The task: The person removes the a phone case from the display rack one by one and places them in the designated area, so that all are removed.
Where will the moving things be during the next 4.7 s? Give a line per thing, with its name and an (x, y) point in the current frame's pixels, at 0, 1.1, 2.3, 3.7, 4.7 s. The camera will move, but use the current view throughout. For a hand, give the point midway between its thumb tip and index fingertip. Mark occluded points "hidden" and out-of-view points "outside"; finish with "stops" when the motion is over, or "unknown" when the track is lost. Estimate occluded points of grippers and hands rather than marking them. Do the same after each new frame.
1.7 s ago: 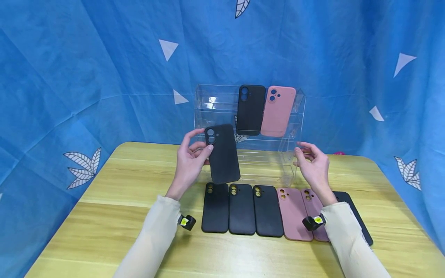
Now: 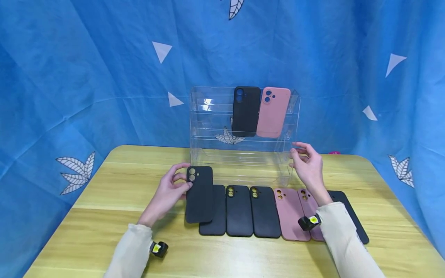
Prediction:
black phone case: (200, 194) (189, 207) (189, 209) (194, 215) (194, 215)
left hand: (192, 173) (184, 185) (186, 191) (185, 168) (214, 140)

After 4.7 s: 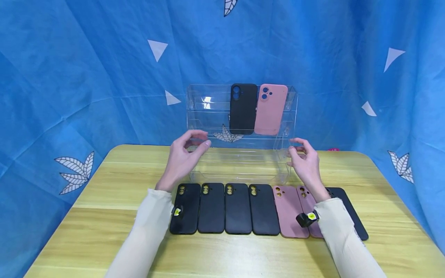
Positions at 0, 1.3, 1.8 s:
left hand: (211, 138) (230, 110) (234, 108)

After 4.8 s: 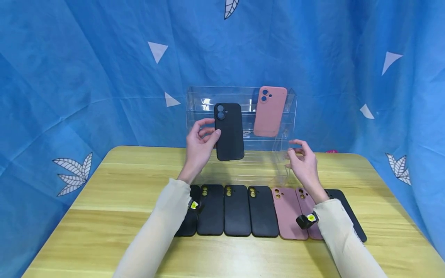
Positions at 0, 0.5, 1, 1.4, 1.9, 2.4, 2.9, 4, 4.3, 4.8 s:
black phone case: (229, 131) (224, 141) (216, 150) (210, 156) (195, 165) (182, 172) (166, 180) (155, 202) (156, 207) (157, 210)
left hand: (219, 126) (212, 136) (206, 144) (201, 149) (188, 155) (176, 163) (161, 171) (152, 189) (153, 195) (156, 200)

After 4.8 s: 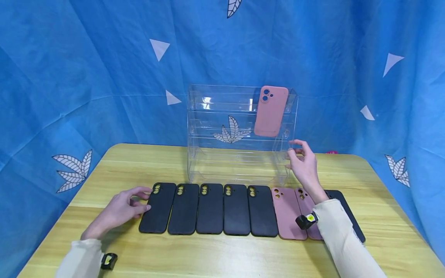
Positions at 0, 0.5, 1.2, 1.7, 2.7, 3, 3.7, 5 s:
left hand: (155, 198) (154, 194) (172, 177) (191, 168) (227, 146) (236, 137) (249, 121) (261, 109)

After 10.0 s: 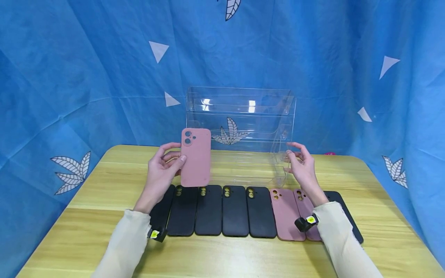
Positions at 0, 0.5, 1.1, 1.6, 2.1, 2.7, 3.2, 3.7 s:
pink phone case: (196, 158) (179, 161) (166, 172) (148, 181) (134, 194) (124, 204) (129, 207) (130, 205)
left hand: (184, 151) (169, 155) (157, 164) (140, 172) (128, 183) (121, 192) (125, 194) (127, 193)

